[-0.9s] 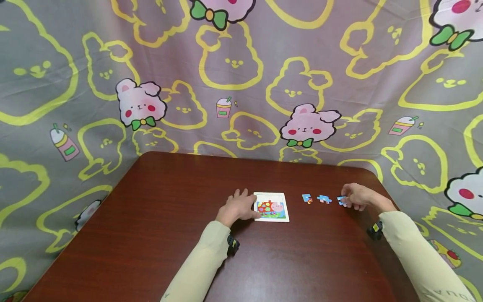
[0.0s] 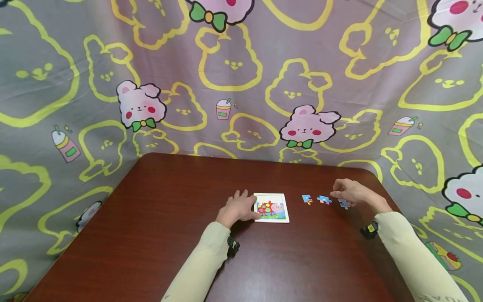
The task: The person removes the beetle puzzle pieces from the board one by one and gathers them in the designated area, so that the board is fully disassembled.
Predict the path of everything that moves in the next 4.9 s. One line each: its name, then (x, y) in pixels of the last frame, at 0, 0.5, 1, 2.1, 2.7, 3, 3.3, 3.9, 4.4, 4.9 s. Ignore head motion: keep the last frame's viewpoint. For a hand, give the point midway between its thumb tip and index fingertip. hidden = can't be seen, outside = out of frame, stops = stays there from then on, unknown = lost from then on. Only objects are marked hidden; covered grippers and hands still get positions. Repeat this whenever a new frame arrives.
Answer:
red spotted puzzle piece with blue-green edge: (262, 208) (262, 208) (262, 208) (262, 208) (262, 208) (262, 208) (262, 206) (263, 206) (269, 203) (287, 200)
right hand: (333, 195) (309, 192) (291, 191) (266, 199) (264, 207) (263, 208) (263, 207) (263, 211) (271, 205) (288, 202)

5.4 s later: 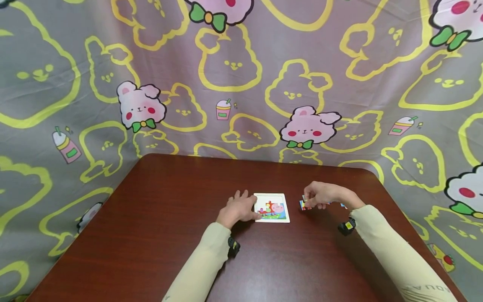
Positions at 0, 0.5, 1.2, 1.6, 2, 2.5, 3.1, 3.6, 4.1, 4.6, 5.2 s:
red spotted puzzle piece with blue-green edge: (304, 205) (312, 212) stops
red and yellow center puzzle piece: (271, 207) (271, 207) (271, 207) (271, 207) (271, 207) (271, 207) (270, 208) (270, 207) (270, 206) (271, 203) (286, 203)
right hand: (308, 206) (317, 214) (310, 210) (296, 207) (283, 204) (274, 207) (272, 209) (272, 209) (273, 207) (272, 205) (287, 204)

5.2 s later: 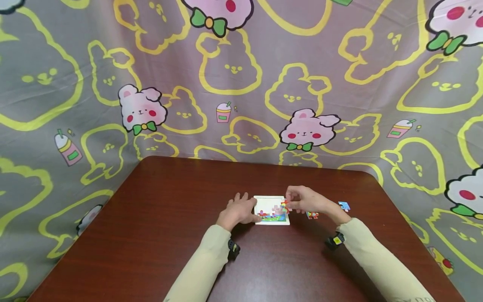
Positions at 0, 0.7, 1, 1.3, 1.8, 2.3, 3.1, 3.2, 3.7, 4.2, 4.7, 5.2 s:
red and yellow center puzzle piece: (286, 205) (310, 201) (318, 204) (328, 211) stops
right hand: (287, 206) (312, 201) (321, 204) (329, 208) (330, 212) (319, 208) (290, 203) (287, 204) (282, 210) (280, 208) (279, 209) (280, 204)

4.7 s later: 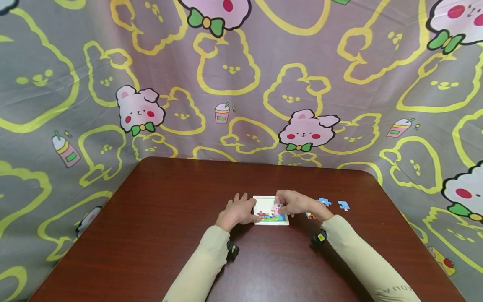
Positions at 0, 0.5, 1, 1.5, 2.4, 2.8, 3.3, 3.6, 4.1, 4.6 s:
pink face puzzle piece: (277, 208) (279, 204) (297, 203) (313, 203) (338, 211) (344, 216) (346, 217) stops
right hand: (278, 209) (279, 205) (298, 203) (313, 204) (338, 210) (346, 216) (349, 216) (349, 218) (327, 209) (306, 205)

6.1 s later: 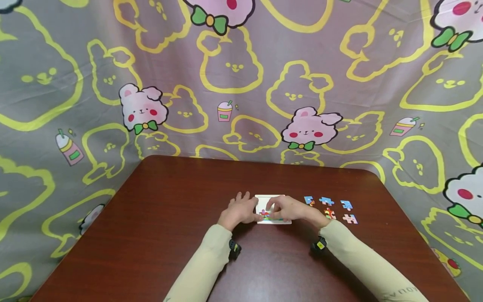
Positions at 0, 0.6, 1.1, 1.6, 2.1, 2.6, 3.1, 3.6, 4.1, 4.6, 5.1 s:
red and green corner puzzle piece: (265, 215) (265, 215) (265, 213) (267, 211) (286, 211) (304, 214) (318, 226) stops
right hand: (269, 216) (267, 217) (268, 214) (268, 209) (285, 208) (304, 211) (317, 223) (321, 226) (306, 217) (287, 210) (277, 211)

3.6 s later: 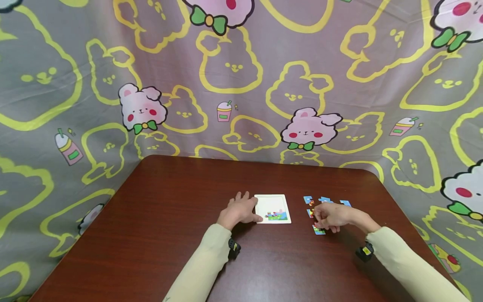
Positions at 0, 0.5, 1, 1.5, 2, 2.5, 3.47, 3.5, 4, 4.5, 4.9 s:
green and purple edge puzzle piece: (272, 216) (272, 216) (272, 216) (272, 216) (272, 216) (272, 216) (278, 210) (279, 209) (299, 207) (311, 212) (326, 226)
right hand: (320, 226) (305, 217) (286, 210) (277, 211) (275, 217) (276, 216) (279, 213) (280, 213) (302, 212) (316, 218) (332, 228)

